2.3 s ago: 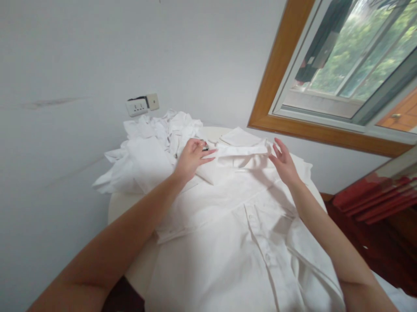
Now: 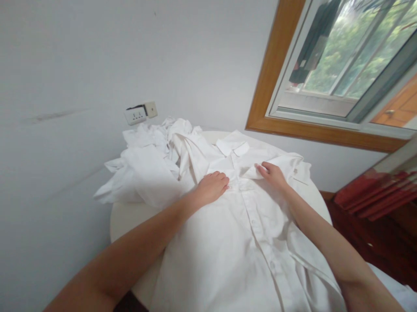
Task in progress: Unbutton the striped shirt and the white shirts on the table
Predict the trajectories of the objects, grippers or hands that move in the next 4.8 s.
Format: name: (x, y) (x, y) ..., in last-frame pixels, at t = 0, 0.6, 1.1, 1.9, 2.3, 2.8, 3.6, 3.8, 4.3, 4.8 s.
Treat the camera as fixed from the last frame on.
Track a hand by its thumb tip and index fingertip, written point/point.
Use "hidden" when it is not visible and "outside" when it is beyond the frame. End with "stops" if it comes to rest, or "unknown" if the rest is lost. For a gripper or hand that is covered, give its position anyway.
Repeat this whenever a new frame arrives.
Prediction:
white button-up shirt: (246, 221) (246, 222) (238, 247) (234, 238) (234, 241) (237, 236) stops
left hand: (228, 188)/(226, 186) (208, 162)/(215, 153) (226, 184)/(226, 178) (222, 172)/(230, 166) (227, 171)/(230, 169) (227, 170)/(230, 171) (230, 174)/(229, 174) (229, 174)/(229, 173) (229, 171)/(228, 171) (229, 172)/(225, 171)
right hand: (258, 167)/(261, 173) (238, 184)/(234, 174) (238, 221)/(234, 211) (235, 173)/(230, 168) (237, 170)/(232, 169) (236, 170)/(231, 168) (233, 173)/(230, 169) (232, 175)/(229, 169) (233, 174)/(229, 171) (235, 173)/(233, 173)

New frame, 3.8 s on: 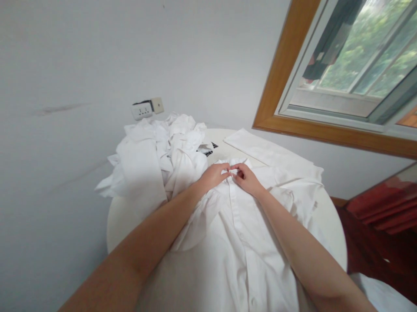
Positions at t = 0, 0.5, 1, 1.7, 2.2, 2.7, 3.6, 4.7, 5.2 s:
left hand: (231, 174)/(231, 173) (231, 171)/(230, 171) (231, 172)/(228, 171) (228, 160)/(227, 161) (232, 166)/(234, 167) (234, 177)/(234, 183) (235, 182)/(234, 183) (236, 182)/(233, 184) (245, 200)/(246, 200)
right hand: (234, 176)/(231, 169) (235, 174)/(231, 171) (238, 173)/(236, 173) (239, 163)/(240, 163) (245, 157)/(247, 159) (250, 155)/(251, 159) (245, 157)/(248, 161) unknown

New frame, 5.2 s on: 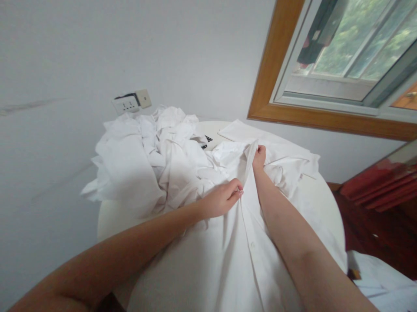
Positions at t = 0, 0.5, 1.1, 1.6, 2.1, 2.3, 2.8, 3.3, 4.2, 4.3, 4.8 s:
white button-up shirt: (235, 230) (232, 223) (235, 226) (235, 226) (236, 218) (234, 210) (232, 212) stops
left hand: (243, 194)/(244, 194) (235, 189)/(235, 189) (238, 192)/(234, 195) (238, 191)/(237, 192) (233, 183)/(227, 185) (220, 164)/(219, 167) (213, 171)/(214, 169) (234, 175)/(239, 174) (233, 188)/(238, 184) (233, 187)/(237, 185) (232, 184)/(233, 185)
right hand: (255, 147)/(256, 148) (254, 141)/(254, 144) (250, 142)/(250, 144) (251, 142)/(251, 144) (261, 127)/(261, 129) (255, 103)/(255, 104) (226, 160)/(218, 158) (232, 182)/(226, 179) (243, 170)/(241, 180) (243, 171)/(241, 181) (238, 186)/(240, 186)

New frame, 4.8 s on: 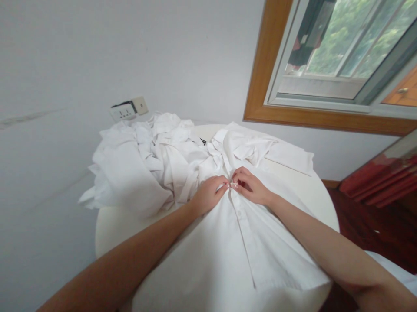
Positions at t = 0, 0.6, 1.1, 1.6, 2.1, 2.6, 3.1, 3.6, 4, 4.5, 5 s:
white button-up shirt: (229, 215) (229, 213) (231, 214) (231, 215) (231, 215) (234, 221) (234, 221) (234, 221) (234, 221) (235, 223) (236, 225)
left hand: (228, 185)/(229, 187) (228, 187)/(229, 188) (231, 189)/(232, 192) (231, 189)/(232, 192) (234, 189)/(234, 188) (242, 200)/(247, 198) (244, 196)/(246, 195) (243, 197)/(245, 199) (243, 198)/(246, 199) (244, 199)/(247, 200) (244, 202)/(249, 201)
right hand: (233, 187)/(235, 187) (231, 193)/(239, 191) (231, 198)/(239, 192) (231, 197)/(235, 196) (246, 170)/(247, 182) (255, 162)/(255, 169) (258, 160)/(259, 166) (258, 163)/(260, 168) (259, 164)/(264, 171) (258, 166)/(264, 174) (257, 167)/(262, 175)

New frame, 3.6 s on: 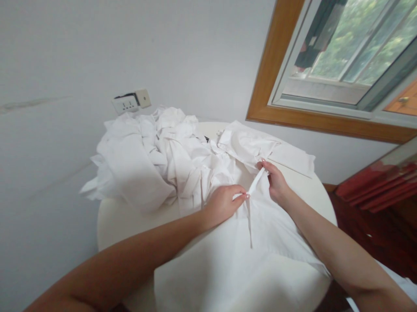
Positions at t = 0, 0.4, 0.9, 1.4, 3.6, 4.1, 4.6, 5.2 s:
white button-up shirt: (236, 219) (237, 220) (237, 221) (238, 222) hidden (105, 111) (118, 140) (131, 169)
white collared shirt: (293, 158) (293, 158) (293, 158) (293, 158) (293, 158) (293, 158) (293, 158) (271, 151)
right hand: (262, 163)/(263, 168) (264, 164)/(268, 171) (263, 166)/(267, 174) (261, 166)/(266, 175) (287, 152)/(278, 148) (264, 165)/(258, 165) (269, 164)/(269, 155) (269, 164)/(266, 161)

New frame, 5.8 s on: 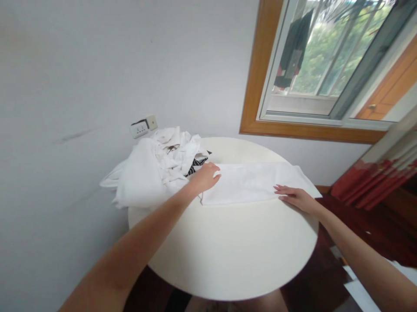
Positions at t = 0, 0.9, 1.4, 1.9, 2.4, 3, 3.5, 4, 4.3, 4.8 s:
white collared shirt: (255, 182) (246, 172) (257, 209) (254, 216) (256, 212) (245, 213) (248, 214) (247, 208) (245, 208) (244, 212)
left hand: (219, 175)/(219, 172) (241, 198)/(241, 199) (244, 208)/(250, 211) (232, 190)/(233, 184) (237, 155)/(235, 156) (237, 151)/(239, 148) (231, 166)/(228, 168) (216, 153)/(213, 157) (180, 139)/(177, 138) (234, 175)/(236, 169)
right hand: (281, 198)/(275, 193) (273, 186)/(273, 167) (299, 224)/(282, 214) (270, 203)/(262, 199) (256, 199)/(248, 195) (256, 215)/(245, 207) (241, 173)/(239, 165) (267, 152)/(274, 159) (298, 147)/(304, 143) (239, 176)/(238, 168)

